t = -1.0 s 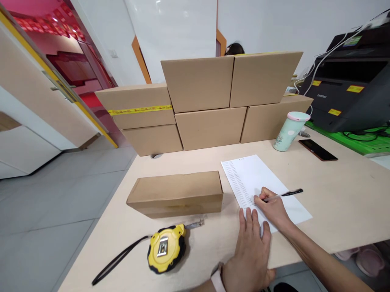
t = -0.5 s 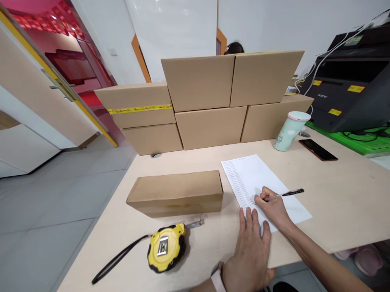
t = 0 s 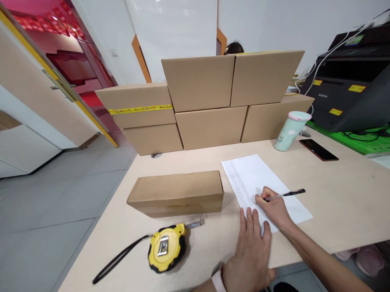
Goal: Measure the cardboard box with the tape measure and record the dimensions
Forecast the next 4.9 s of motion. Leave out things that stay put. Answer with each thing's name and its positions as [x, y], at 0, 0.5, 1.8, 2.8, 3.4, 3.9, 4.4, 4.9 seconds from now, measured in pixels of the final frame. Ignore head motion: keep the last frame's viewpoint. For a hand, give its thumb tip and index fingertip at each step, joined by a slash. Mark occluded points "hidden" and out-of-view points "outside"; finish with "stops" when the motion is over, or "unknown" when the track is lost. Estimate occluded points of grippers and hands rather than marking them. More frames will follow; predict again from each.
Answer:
black and clear pen: [285, 195] [284, 195] [252, 220] stops
yellow and black tape measure: [167, 247] [167, 247] [164, 253] outside [77, 263] [80, 253] [81, 259] [80, 260]
small cardboard box with shipping label: [177, 194] [177, 194] [186, 199] [177, 226] stops
left hand: [284, 271]/[266, 223] [283, 270]/[266, 224] [163, 276]/[164, 237] outside [76, 270]/[104, 249] [85, 242]/[102, 240] [89, 241]/[94, 249] [88, 243]/[92, 251]
right hand: [258, 196]/[267, 202] [258, 196]/[267, 201] [204, 206]/[198, 175] outside/[180, 287] [223, 193]/[219, 185] [211, 204]/[208, 197] stops

